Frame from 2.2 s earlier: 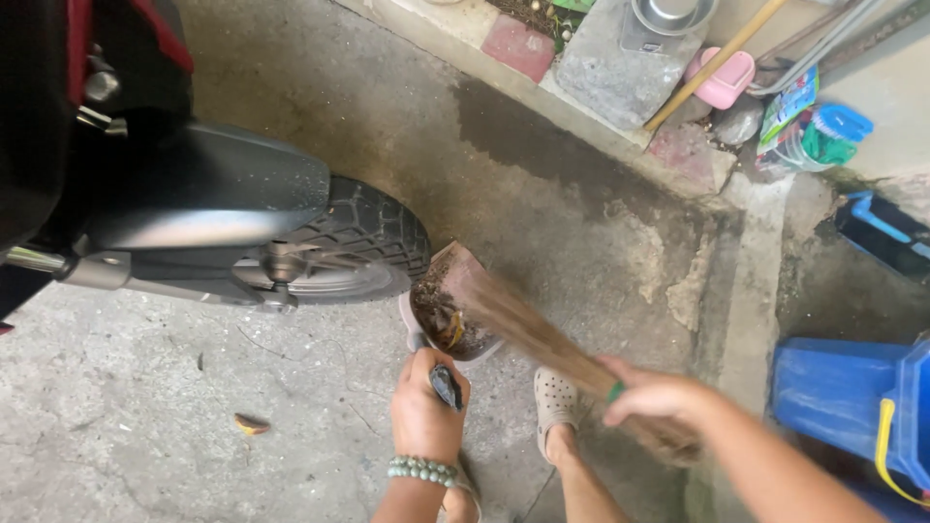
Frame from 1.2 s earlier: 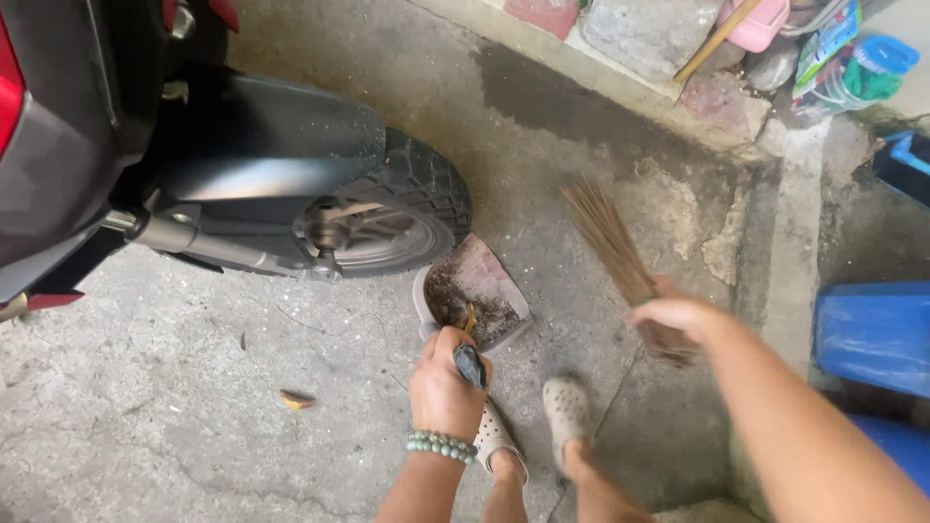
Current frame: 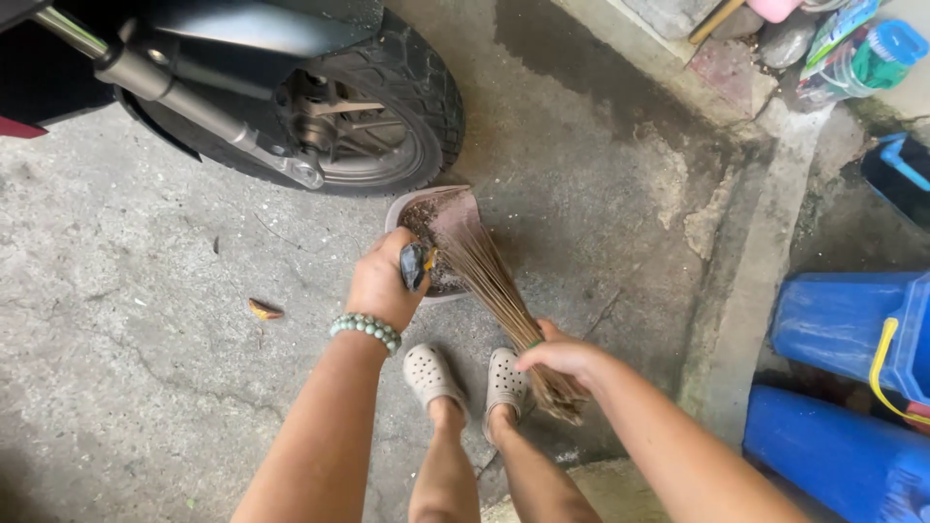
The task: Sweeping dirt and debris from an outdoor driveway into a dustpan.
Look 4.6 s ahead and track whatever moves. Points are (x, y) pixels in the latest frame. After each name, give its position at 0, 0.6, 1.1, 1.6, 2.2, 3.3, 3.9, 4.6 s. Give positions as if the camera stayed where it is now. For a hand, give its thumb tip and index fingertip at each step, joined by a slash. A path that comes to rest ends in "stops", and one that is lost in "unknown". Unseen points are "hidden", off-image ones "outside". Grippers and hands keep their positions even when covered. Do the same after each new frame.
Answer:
brown stick broom: (509, 309) (531, 264) (591, 283) (462, 327) (416, 290) (371, 400) (422, 427) (453, 446)
pink long-handled dustpan: (436, 243) (404, 219) (365, 232) (344, 247) (260, 269) (233, 304) (314, 347) (370, 365)
left hand: (426, 275)/(415, 249) (399, 261)/(388, 239) (343, 270)/(337, 252) (335, 286)/(326, 262) (241, 292)/(221, 266) (218, 336)/(207, 315) (298, 372)/(297, 348) (349, 386)/(351, 369)
right hand: (524, 362)/(538, 322) (520, 321)/(542, 280) (571, 322)/(609, 290) (459, 405)/(494, 340) (403, 351)/(432, 293) (347, 465)/(397, 413) (375, 468)/(423, 439) (402, 479)/(447, 454)

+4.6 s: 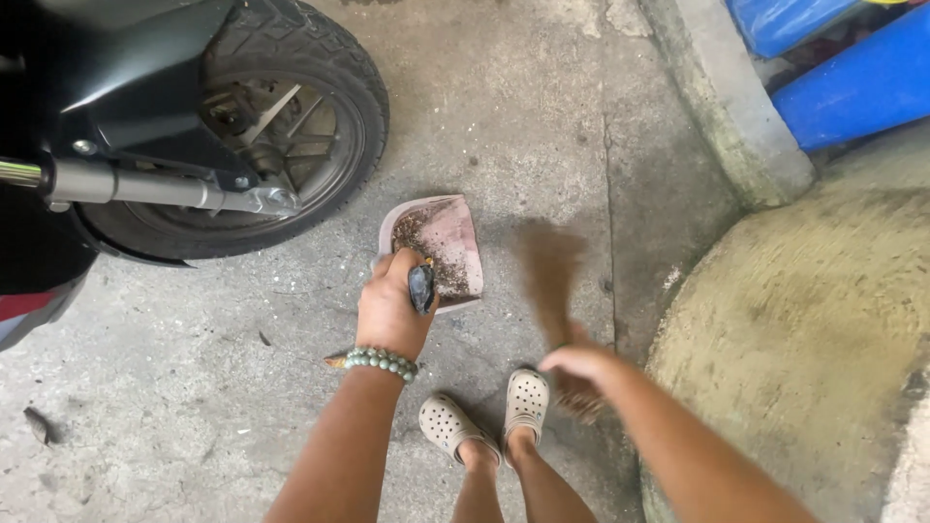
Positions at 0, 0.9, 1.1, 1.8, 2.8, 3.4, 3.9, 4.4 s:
brown stick broom: (557, 317) (498, 328) (524, 327) (451, 367) outside outside outside outside
pink long-handled dustpan: (433, 254) (401, 276) (403, 266) (411, 267) (557, 395) (544, 481) outside outside
left hand: (431, 286)/(421, 266) (396, 304)/(384, 283) (391, 301)/(381, 283) (385, 313)/(383, 293) (488, 398)/(497, 389) (474, 456)/(485, 449) outside outside/(418, 519)
right hand: (539, 366)/(559, 332) (506, 381)/(520, 331) (541, 391)/(550, 334) (445, 440)/(483, 388) outside outside outside outside

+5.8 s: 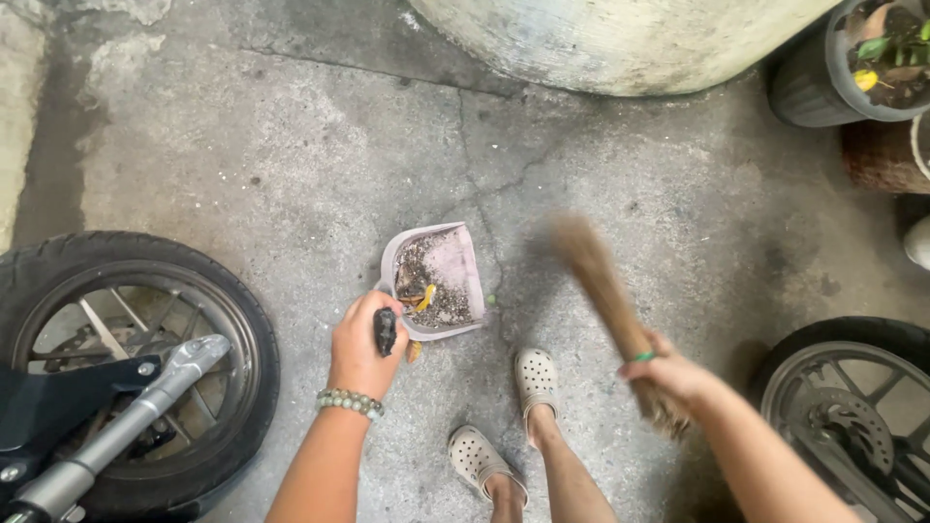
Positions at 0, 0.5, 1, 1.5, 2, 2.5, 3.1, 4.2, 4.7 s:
brown stick broom: (619, 320) (507, 344) (599, 351) (589, 365) (770, 392) (762, 377) (717, 380) (755, 363) (601, 419)
pink long-handled dustpan: (434, 282) (421, 284) (420, 299) (457, 298) (628, 306) (684, 292) (690, 310) (536, 349) (511, 358)
left hand: (399, 324)/(394, 309) (415, 326)/(406, 307) (413, 346)/(406, 329) (438, 353)/(433, 339) (596, 367)/(600, 352) (669, 343)/(675, 321) (683, 356)/(686, 332) (499, 406)/(496, 394) (489, 416)/(486, 404)
right hand: (620, 377)/(634, 329) (529, 404)/(531, 353) (588, 373)/(592, 393) (598, 418)/(611, 383) (749, 404)/(739, 421) (766, 430)/(766, 401) (747, 440)/(732, 399) (727, 376)/(727, 393) (640, 492)/(626, 421)

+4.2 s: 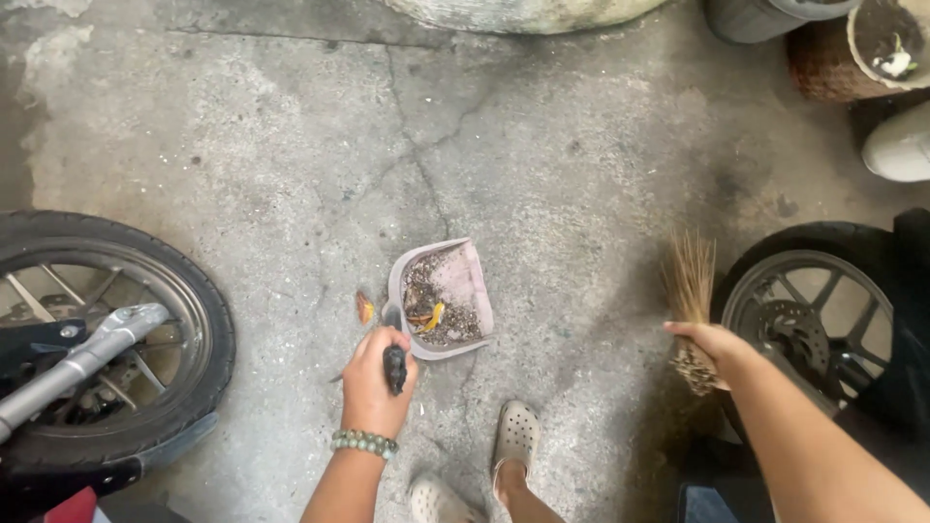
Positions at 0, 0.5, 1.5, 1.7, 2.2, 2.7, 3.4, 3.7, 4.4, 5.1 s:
brown stick broom: (692, 309) (538, 375) (624, 380) (669, 411) (539, 435) (574, 422) (671, 392) (496, 435) (474, 398) (404, 337)
pink long-handled dustpan: (440, 299) (418, 310) (393, 359) (397, 363) (409, 378) (400, 383) (389, 383) (377, 389) (323, 423) (158, 489)
left hand: (406, 357)/(400, 345) (399, 368)/(393, 356) (357, 423)/(349, 410) (362, 437)/(354, 424) (383, 431)/(375, 414) (383, 436)/(373, 421) (378, 445)/(368, 431) (372, 449)/(361, 433) (316, 494)/(301, 483) outside
right hand: (664, 325)/(670, 343) (573, 439)/(565, 376) (609, 423)/(632, 401) (646, 428)/(644, 438) (550, 506)/(560, 455) (550, 474)/(575, 455) (655, 415)/(662, 426) (500, 488)/(517, 437) (476, 464)/(493, 414) (405, 396)/(433, 354)

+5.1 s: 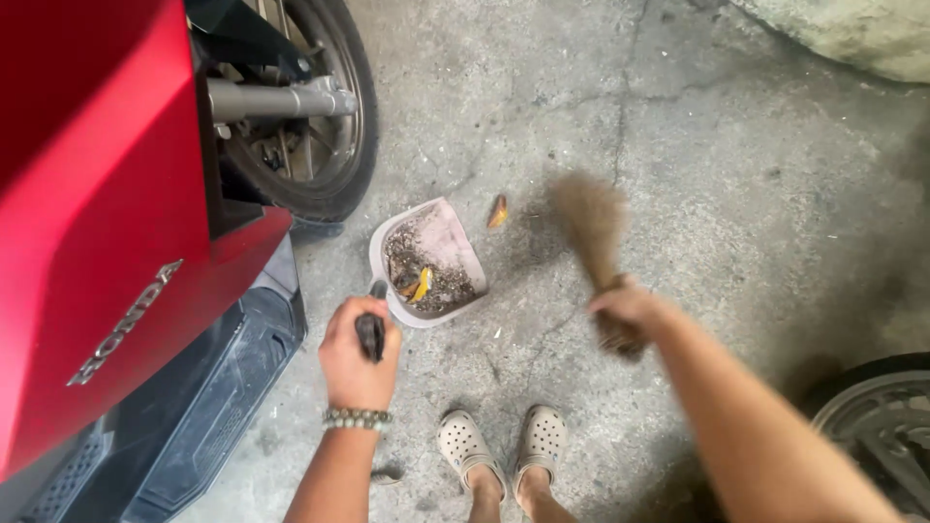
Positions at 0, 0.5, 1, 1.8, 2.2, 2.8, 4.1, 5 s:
brown stick broom: (602, 261) (584, 319) (674, 181) (615, 117) (529, 152) (508, 56) (578, 190) (614, 184)
pink long-handled dustpan: (427, 263) (420, 263) (449, 168) (456, 118) (418, 111) (385, 96) (398, 170) (422, 189)
orange-brown fallen leaf: (497, 212) (424, 271) (453, 227) (453, 219) (439, 216) (417, 206) (423, 262) (437, 256)
left hand: (387, 320)/(378, 314) (379, 307)/(367, 297) (420, 223)/(407, 212) (432, 183)/(419, 170) (408, 156)/(393, 146) (370, 152)/(350, 141) (382, 240)/(364, 230) (395, 250)/(381, 241)
right hand: (584, 310)/(611, 290) (594, 388)/(610, 336) (670, 224)/(687, 209) (641, 163)/(633, 124) (563, 189)/(549, 152) (510, 106)/(522, 75) (619, 249)/(595, 196) (637, 249)/(642, 192)

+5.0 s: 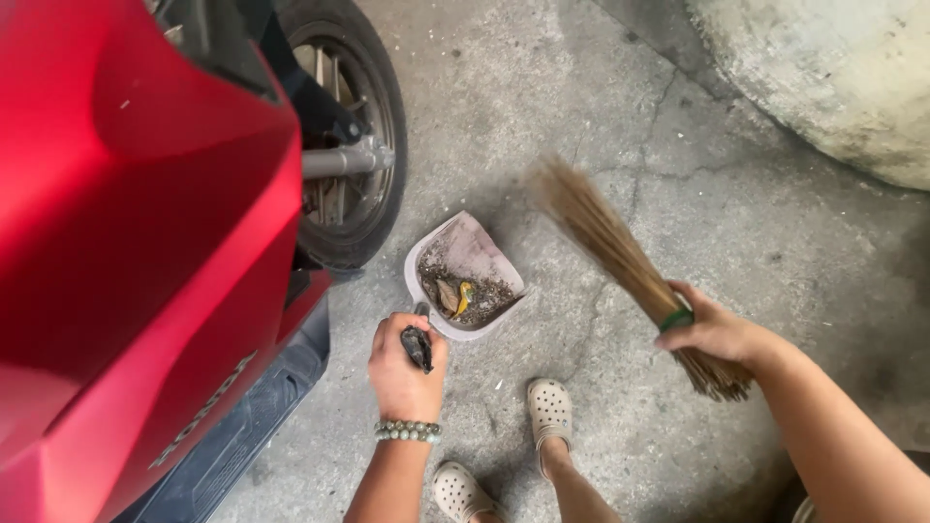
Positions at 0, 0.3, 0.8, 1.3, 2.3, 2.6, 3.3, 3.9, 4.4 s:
brown stick broom: (639, 276) (675, 198) (585, 219) (655, 223) (532, 353) (558, 398) (480, 376) (455, 314) (467, 438)
pink long-handled dustpan: (464, 276) (478, 242) (483, 210) (481, 224) (431, 350) (433, 358) (402, 379) (313, 448) (292, 463)
orange-brown fallen leaf: (446, 295) (462, 260) (467, 228) (466, 241) (413, 372) (416, 380) (392, 399) (303, 473) (279, 489)
left hand: (431, 332)/(419, 324) (444, 293)/(433, 287) (463, 252)/(452, 244) (450, 285)/(439, 275) (392, 413)/(379, 406) (394, 409)/(379, 404) (369, 421)/(351, 421) (264, 514)/(241, 522) outside
right hand: (656, 348)/(663, 284) (680, 250)/(699, 206) (598, 276)/(599, 234) (680, 276)/(680, 226) (536, 428)/(548, 376) (586, 478)/(578, 404) (511, 452)/(496, 384) (446, 373)/(467, 316) (505, 514)/(485, 427)

